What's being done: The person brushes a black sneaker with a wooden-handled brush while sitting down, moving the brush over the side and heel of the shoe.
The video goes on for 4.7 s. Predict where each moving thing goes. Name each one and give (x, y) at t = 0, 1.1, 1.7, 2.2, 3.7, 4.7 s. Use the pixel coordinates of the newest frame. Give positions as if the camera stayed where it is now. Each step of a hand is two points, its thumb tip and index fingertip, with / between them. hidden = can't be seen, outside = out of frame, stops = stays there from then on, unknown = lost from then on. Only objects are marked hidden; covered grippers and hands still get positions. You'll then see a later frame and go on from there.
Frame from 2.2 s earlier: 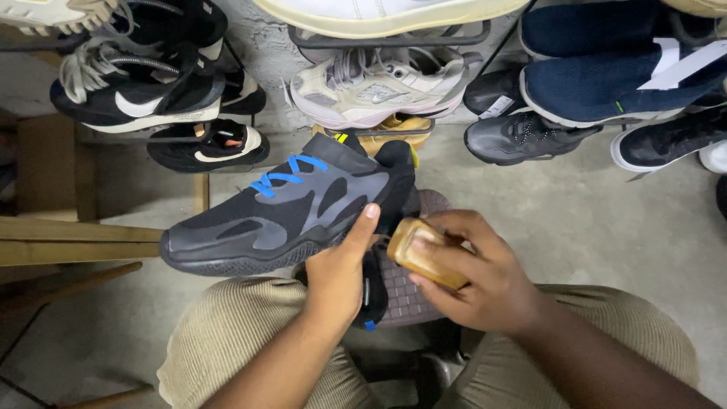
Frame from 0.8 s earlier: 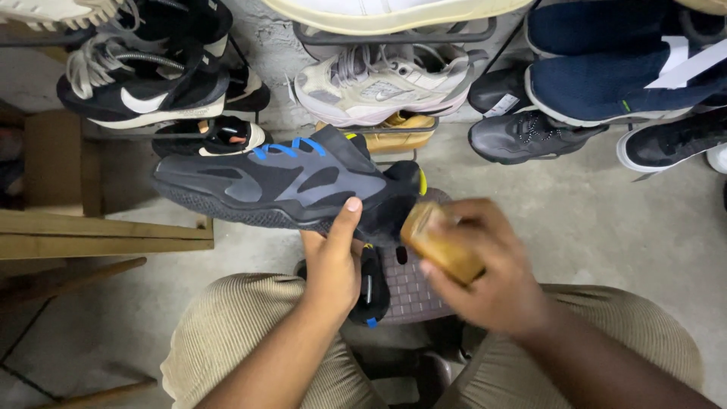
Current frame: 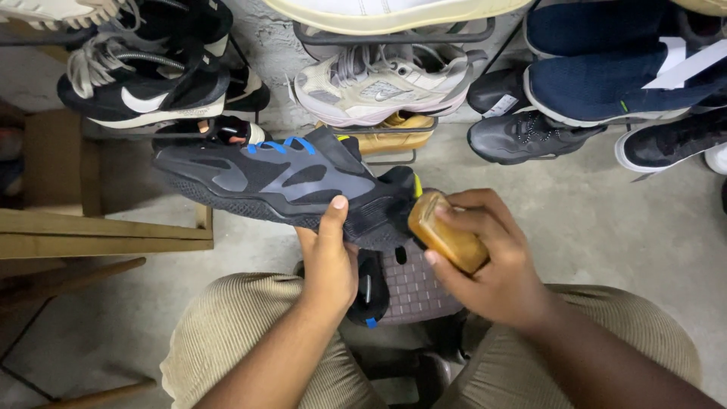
black sneaker with blue laces: (293, 186) (292, 185) (305, 188) (339, 178) (328, 179) (329, 182)
wooden shoe brush: (448, 233) (432, 258) (444, 250) (463, 228) (450, 223) (439, 239)
left hand: (339, 204)/(310, 172) (348, 201)/(301, 182) (354, 207)/(313, 173) (377, 218)/(348, 179) (372, 215)/(337, 179) (382, 226)/(351, 180)
right hand: (431, 255)/(441, 214) (420, 284)/(419, 244) (427, 276)/(436, 235) (447, 248)/(457, 206) (449, 241)/(454, 214) (452, 236)/(438, 235)

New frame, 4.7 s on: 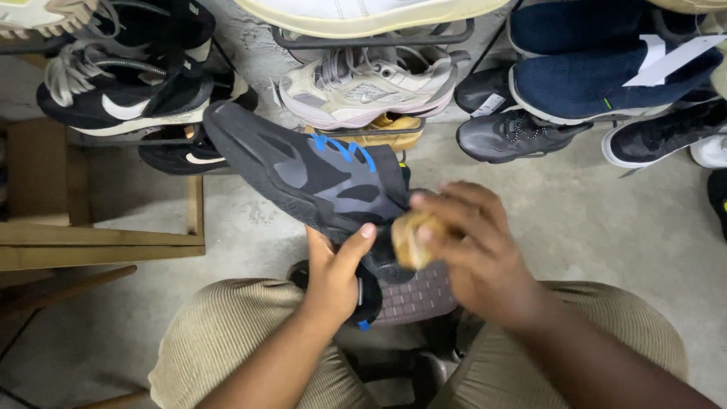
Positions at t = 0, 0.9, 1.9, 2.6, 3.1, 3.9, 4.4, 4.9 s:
black sneaker with blue laces: (316, 184) (320, 179) (324, 189) (303, 181) (298, 169) (303, 162) (317, 166) (317, 164)
wooden shoe brush: (425, 237) (421, 216) (452, 234) (472, 205) (457, 194) (444, 196) (451, 194) (441, 208)
left hand: (369, 227)/(338, 182) (338, 215)/(328, 180) (329, 197)/(327, 184) (345, 207)/(331, 178) (330, 192)/(327, 176) (356, 201)/(328, 169) (329, 179)/(353, 177) (319, 174)/(358, 182)
right hand: (438, 235)/(423, 234) (439, 222)/(422, 203) (443, 244)/(449, 209) (459, 224)/(480, 187) (441, 213)/(462, 176) (427, 218)/(437, 175) (434, 218)/(450, 174) (425, 233)/(437, 195)

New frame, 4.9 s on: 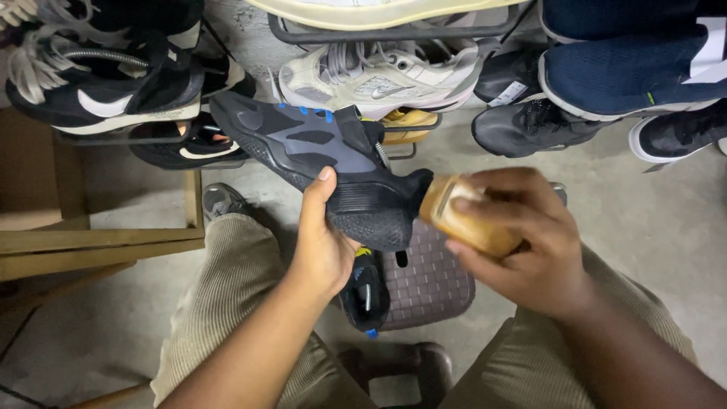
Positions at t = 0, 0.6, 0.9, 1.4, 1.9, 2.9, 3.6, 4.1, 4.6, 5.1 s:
black sneaker with blue laces: (325, 161) (325, 162) (320, 161) (309, 151) (305, 153) (311, 153) (311, 152) (311, 154) (309, 167) (316, 172)
wooden shoe brush: (468, 217) (465, 226) (467, 224) (464, 215) (462, 216) (437, 244) (447, 224) (444, 241) (448, 236) (451, 233)
left hand: (328, 173)/(371, 181) (329, 172)/(365, 181) (330, 176)/(351, 169) (359, 192)/(329, 152) (353, 187)/(327, 154) (367, 188)/(327, 164) (380, 192)/(328, 166) (344, 179)/(325, 166) (324, 174)/(330, 176) (317, 169)/(355, 168)
right hand: (448, 243)/(465, 205) (445, 256)/(456, 218) (445, 254)/(462, 213) (443, 243)/(460, 196) (441, 240)/(457, 199) (421, 273)/(426, 232) (425, 248)/(434, 205) (427, 272)/(435, 227) (430, 269)/(438, 220) (430, 262)/(440, 215)

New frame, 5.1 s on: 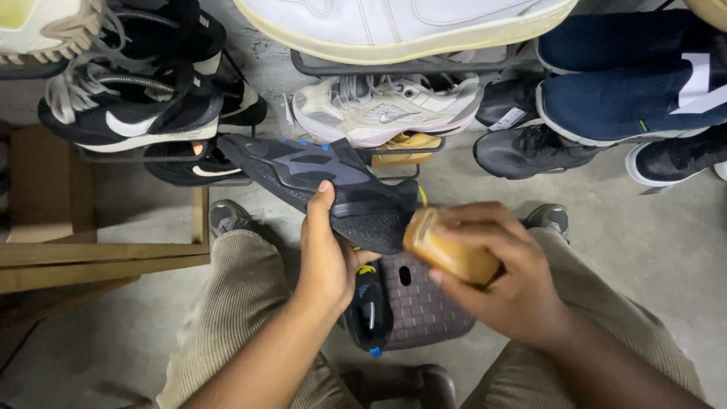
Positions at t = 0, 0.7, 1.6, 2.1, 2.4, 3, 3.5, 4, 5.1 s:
black sneaker with blue laces: (325, 189) (327, 190) (330, 193) (326, 192) (327, 191) (323, 182) (323, 183) (337, 194) (351, 211)
wooden shoe brush: (452, 248) (454, 249) (455, 257) (456, 254) (455, 253) (454, 253) (452, 267) (472, 248) (451, 295)
left hand: (325, 186)/(361, 186) (340, 193)/(362, 195) (327, 191)/(364, 185) (338, 198)/(350, 197) (351, 200)/(345, 194) (377, 213)/(339, 196) (352, 209)/(327, 184) (339, 202)/(362, 197) (334, 204)/(378, 213)
right hand: (433, 275)/(442, 230) (436, 276)/(446, 232) (437, 283)/(442, 240) (438, 279)/(445, 236) (435, 277)/(444, 233) (432, 276)/(441, 237) (435, 293)/(441, 250) (451, 272)/(465, 230) (434, 321)/(437, 292)

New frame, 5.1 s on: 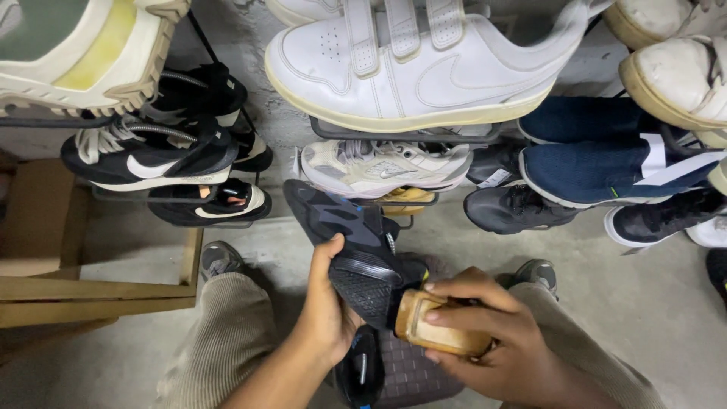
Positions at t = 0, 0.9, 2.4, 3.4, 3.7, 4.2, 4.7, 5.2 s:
black sneaker with blue laces: (352, 248) (351, 249) (341, 229) (337, 214) (332, 216) (353, 216) (332, 212) (335, 208)
wooden shoe brush: (443, 324) (436, 321) (440, 288) (399, 319) (430, 269) (401, 327) (442, 273) (423, 286)
left hand: (338, 240)/(377, 251) (339, 244)/(378, 257) (345, 232)/(357, 240) (374, 247)/(347, 229) (373, 252)/(338, 222) (394, 259)/(357, 226) (371, 242)/(332, 218) (378, 245)/(342, 221)
right hand: (427, 350)/(431, 320) (419, 350)/(423, 313) (423, 311)/(427, 272) (417, 326)/(389, 334) (443, 281)/(430, 280) (395, 348)/(389, 346) (440, 287)/(446, 278) (435, 288)/(425, 295)

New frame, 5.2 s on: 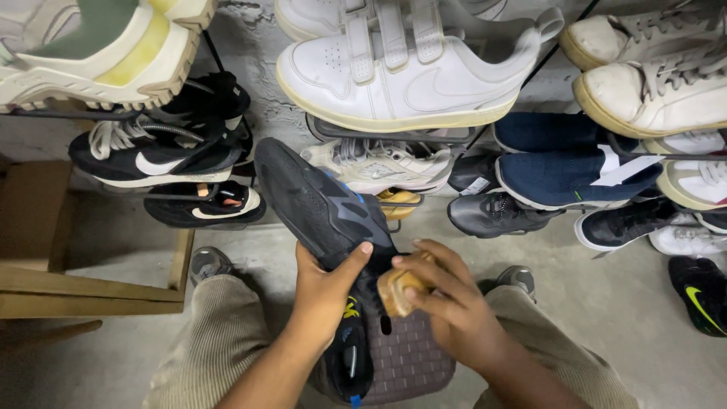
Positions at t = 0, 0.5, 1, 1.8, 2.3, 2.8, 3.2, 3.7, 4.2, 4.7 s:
black sneaker with blue laces: (325, 214) (339, 210) (328, 200) (326, 205) (348, 160) (332, 177) (319, 200) (313, 210) (322, 208) (328, 218)
wooden shoe brush: (407, 284) (395, 287) (409, 227) (408, 236) (422, 233) (395, 256) (413, 252) (431, 248) (413, 273) (397, 304)
left hand: (365, 248)/(331, 226) (374, 241)/(344, 229) (348, 212)/(318, 209) (356, 216)/(318, 207) (388, 194)/(343, 172) (382, 227)/(339, 191) (364, 237)/(325, 210) (344, 237)/(321, 218) (362, 245)/(327, 215) (344, 230)/(333, 220)
right hand: (418, 288)/(408, 290) (409, 301)/(395, 293) (411, 243)/(409, 227) (413, 250)/(406, 230) (417, 251)/(420, 221) (401, 264)/(386, 260) (418, 263)/(416, 242) (437, 265)/(430, 242) (418, 281)/(411, 271) (395, 325)/(390, 322)

